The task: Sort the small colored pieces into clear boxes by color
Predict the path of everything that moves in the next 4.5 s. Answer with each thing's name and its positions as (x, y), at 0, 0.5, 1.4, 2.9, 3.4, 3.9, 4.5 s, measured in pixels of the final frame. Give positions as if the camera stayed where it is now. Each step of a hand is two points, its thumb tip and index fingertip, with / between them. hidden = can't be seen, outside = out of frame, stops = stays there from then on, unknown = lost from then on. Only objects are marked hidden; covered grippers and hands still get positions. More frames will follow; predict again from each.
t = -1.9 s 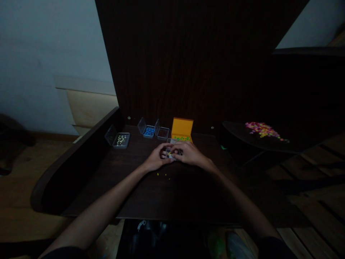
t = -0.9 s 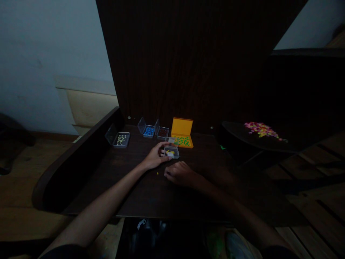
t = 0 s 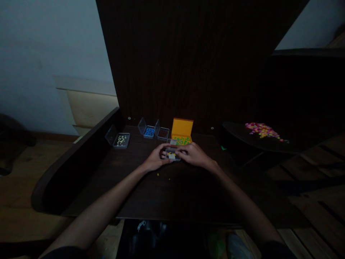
right hand: (177, 154)/(175, 155) (173, 182)/(170, 181) (174, 157)/(173, 156) (161, 178)/(160, 178) (175, 156)/(175, 156) (177, 158)/(175, 158) (181, 160)/(175, 160)

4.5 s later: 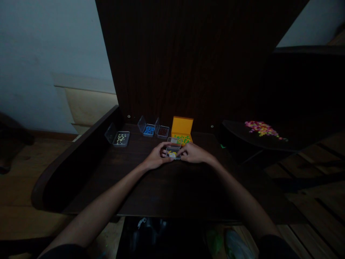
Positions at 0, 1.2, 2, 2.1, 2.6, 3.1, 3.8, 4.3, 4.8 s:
left hand: (174, 161)/(173, 145) (176, 162)/(170, 141) (172, 164)/(176, 154) (172, 164)/(176, 155) (171, 164)/(175, 156) (172, 165)/(175, 150) (168, 146)/(172, 145) (173, 144)/(173, 141) (173, 144)/(174, 144)
right hand: (181, 158)/(175, 159) (180, 164)/(182, 143) (179, 165)/(173, 154) (179, 165)/(173, 155) (179, 165)/(172, 155) (178, 168)/(174, 152) (196, 142)/(191, 141) (194, 123)/(193, 118) (195, 121)/(193, 121)

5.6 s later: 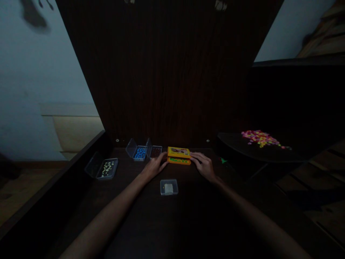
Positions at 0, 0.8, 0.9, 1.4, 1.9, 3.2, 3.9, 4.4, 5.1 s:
clear box of dark red pieces: (156, 152) (156, 152) (156, 152) (156, 152) (156, 152) (158, 153) (158, 152) (163, 153) (179, 165)
left hand: (168, 164)/(168, 153) (167, 164)/(171, 159) (166, 164)/(171, 159) (167, 164)/(171, 160) (160, 155)/(152, 141) (162, 159)/(157, 143) (163, 159)/(164, 150) (167, 159)/(168, 146) (176, 173)/(184, 160)
right hand: (192, 158)/(188, 156) (190, 161)/(187, 160) (190, 161)/(187, 161) (190, 161)/(186, 161) (189, 161)/(186, 160) (188, 162)/(184, 158) (189, 162)/(184, 158) (187, 163)/(187, 152) (183, 169)/(182, 158)

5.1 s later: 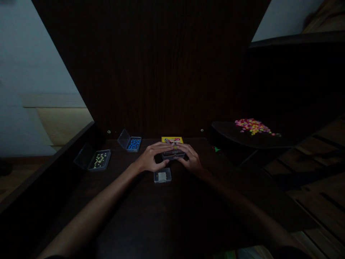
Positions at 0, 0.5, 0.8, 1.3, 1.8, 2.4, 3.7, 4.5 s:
clear box of dark red pieces: (172, 155) (172, 153) (172, 153) (172, 153) (172, 154) (172, 153) (174, 140) (173, 139)
left hand: (169, 161)/(177, 149) (166, 158)/(174, 148) (167, 158)/(175, 149) (167, 158)/(176, 149) (167, 159)/(175, 150) (166, 158)/(174, 150) (159, 151)/(160, 143) (165, 151)/(163, 146)
right hand: (176, 158)/(175, 147) (175, 157)/(172, 148) (174, 159)/(171, 147) (174, 159)/(170, 148) (174, 159)/(169, 149) (173, 160)/(170, 149) (177, 144)/(176, 138) (179, 142)/(176, 136)

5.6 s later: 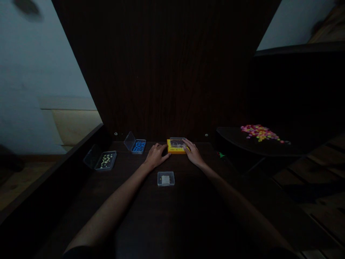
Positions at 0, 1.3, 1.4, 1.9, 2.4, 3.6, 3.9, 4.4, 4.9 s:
clear box of blue pieces: (139, 147) (139, 146) (138, 146) (150, 141) (170, 145) (179, 138) stops
left hand: (169, 154)/(168, 146) (145, 151)/(121, 137) (143, 151)/(122, 136) (151, 149)/(142, 133) (165, 152)/(167, 143) (175, 143)/(178, 137) stops
right hand: (184, 147)/(181, 140) (182, 151)/(186, 136) (183, 151)/(187, 136) (181, 147)/(184, 134) (170, 154)/(172, 133) (184, 142)/(180, 136) stops

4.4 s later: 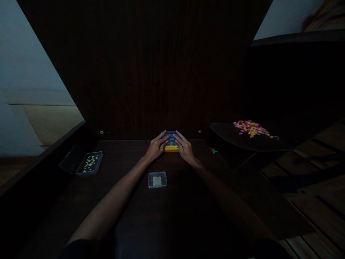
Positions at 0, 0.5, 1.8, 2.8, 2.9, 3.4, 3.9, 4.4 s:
clear box of pale yellow pieces: (90, 163) (90, 163) (90, 163) (90, 163) (90, 163) (95, 161) (98, 160) (105, 158)
left hand: (167, 142)/(171, 136) (166, 143)/(171, 137) (153, 150)/(152, 136) (96, 164)/(81, 147) (98, 165)/(84, 147) (106, 166)/(93, 150) (108, 164)/(84, 146) (110, 164)/(85, 148)
right hand: (176, 142)/(171, 135) (176, 142)/(172, 135) (174, 144)/(172, 134) (176, 143)/(172, 134) (176, 143)/(173, 133) (180, 145)/(183, 130) (184, 144)/(186, 131) (184, 142)/(187, 132)

